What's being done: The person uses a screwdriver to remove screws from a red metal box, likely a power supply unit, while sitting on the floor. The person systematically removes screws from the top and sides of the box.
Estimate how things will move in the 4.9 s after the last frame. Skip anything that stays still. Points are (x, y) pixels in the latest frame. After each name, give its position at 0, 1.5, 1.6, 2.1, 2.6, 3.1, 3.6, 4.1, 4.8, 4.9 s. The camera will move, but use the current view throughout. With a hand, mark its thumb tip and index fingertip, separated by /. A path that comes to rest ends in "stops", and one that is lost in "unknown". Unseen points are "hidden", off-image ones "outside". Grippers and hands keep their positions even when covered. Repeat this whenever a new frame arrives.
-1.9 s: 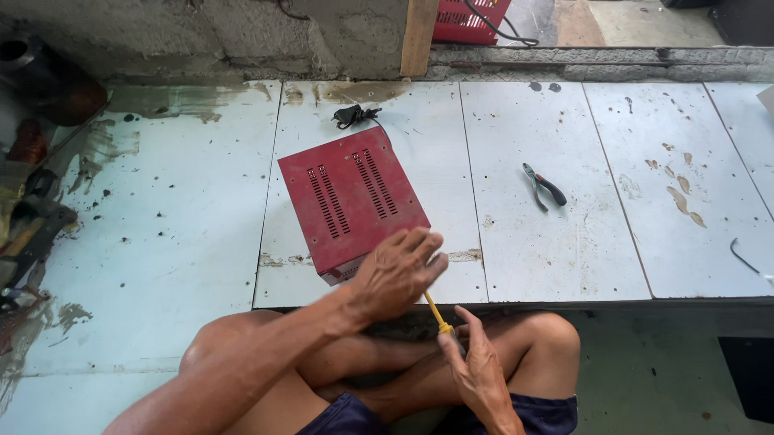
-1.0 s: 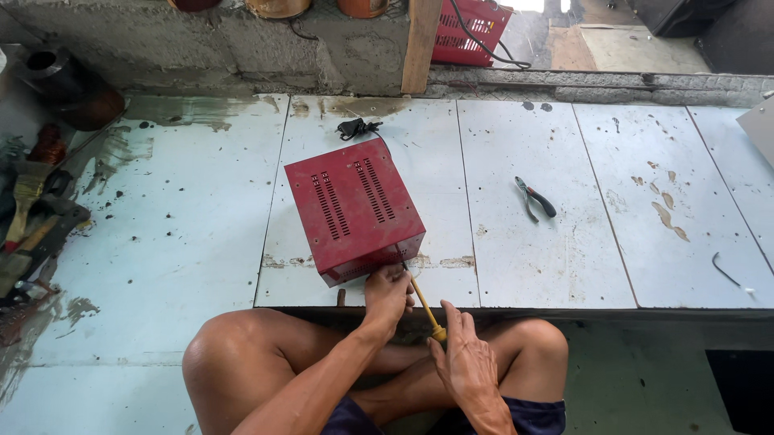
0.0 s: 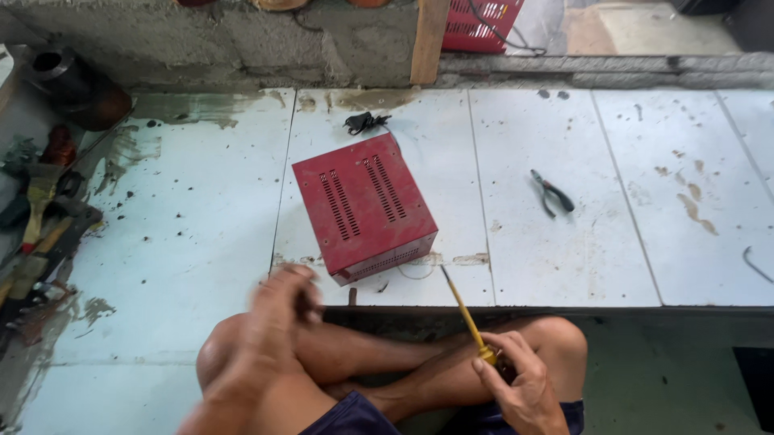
yellow and black screwdriver: (480, 344) (449, 330) (436, 342) (423, 345) stops
left hand: (305, 276)/(313, 278) (340, 155)/(326, 156) (341, 149)/(329, 160) (322, 152)/(322, 172) (320, 153)/(319, 174) (319, 154)/(319, 174) (319, 153)/(319, 175) (319, 153)/(320, 174) (317, 158)/(321, 165) (315, 159)/(316, 166)
right hand: (474, 363)/(474, 338) (443, 353)/(450, 305) (441, 373)/(448, 322) (430, 367)/(431, 340) (427, 364)/(427, 340) (428, 365)/(428, 339) (427, 364)/(427, 340) (428, 364)/(428, 340) (425, 362)/(422, 343) (431, 367)/(426, 342)

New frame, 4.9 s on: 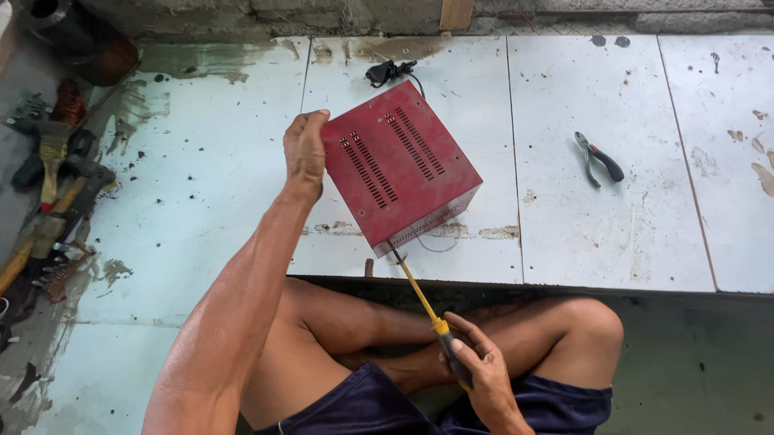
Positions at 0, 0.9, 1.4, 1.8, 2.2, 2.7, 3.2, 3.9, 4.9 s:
left hand: (327, 113)/(329, 122) (321, 115)/(317, 147) (318, 112)/(317, 148) (318, 113)/(308, 147) stops
right hand: (451, 343)/(445, 315) (453, 333)/(439, 319) (440, 335)/(443, 308) (437, 334)/(439, 307) (443, 336)/(445, 303) (436, 343)/(436, 297) (455, 329)/(438, 306) (444, 337)/(446, 301) (471, 320)/(455, 303)

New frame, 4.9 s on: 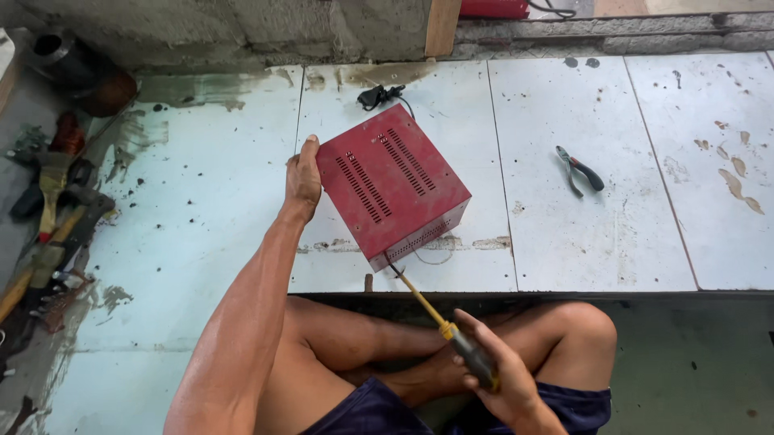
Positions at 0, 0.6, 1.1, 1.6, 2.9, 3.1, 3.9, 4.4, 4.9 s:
yellow and black screwdriver: (444, 325) (440, 325) (441, 333) (443, 330) (436, 347) (438, 352) (450, 342) (459, 353) (453, 371)
left hand: (315, 136)/(307, 169) (314, 136)/(307, 170) (312, 136)/(317, 159) (312, 137)/(312, 164) (313, 137)/(305, 168) (313, 138)/(309, 166) (378, 287)/(372, 261) (384, 295)/(378, 285) (399, 296)/(410, 296)
right hand: (471, 330)/(454, 315) (452, 349)/(450, 318) (463, 338)/(445, 329) (458, 346)/(446, 332) (434, 347)/(428, 327) (440, 337)/(424, 327) (447, 343)/(437, 333) (456, 359)/(445, 343) (452, 382)/(436, 362)

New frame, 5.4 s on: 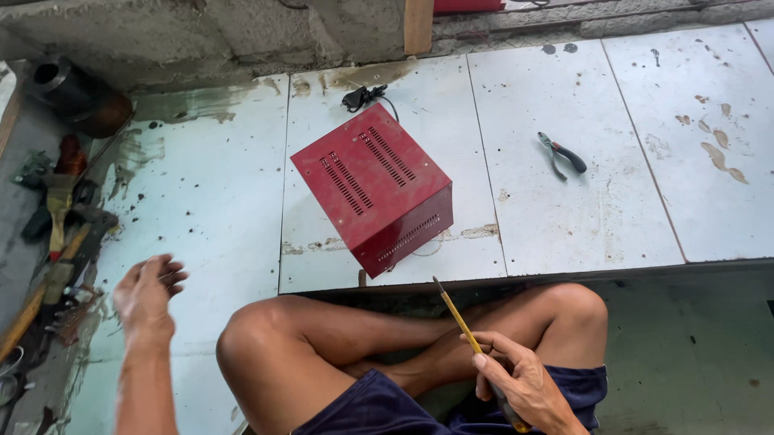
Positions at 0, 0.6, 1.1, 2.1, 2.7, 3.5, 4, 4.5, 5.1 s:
red metal power supply box: (374, 186) (374, 186) (374, 182) (354, 194) (353, 179) (358, 173) (355, 173) (355, 181) (356, 175)
yellow and black screwdriver: (478, 350) (454, 305) (404, 244) (417, 229) (419, 142) (440, 200) (470, 237) (468, 300) (469, 285)
left hand: (159, 261)/(167, 256) (263, 161)/(255, 150) (303, 155)/(314, 174) (287, 163)/(271, 154) (304, 206)/(301, 204) (322, 166)/(301, 162) (323, 139)/(275, 115) (379, 105)/(357, 117) (387, 101)/(365, 113)
right hand: (474, 354)/(458, 337) (429, 306)/(432, 275) (366, 248)/(418, 202) (385, 240)/(420, 186) (414, 163)/(408, 122) (412, 204)/(419, 187) (453, 251)/(462, 209) (477, 328)/(470, 279) (474, 306)/(473, 271)

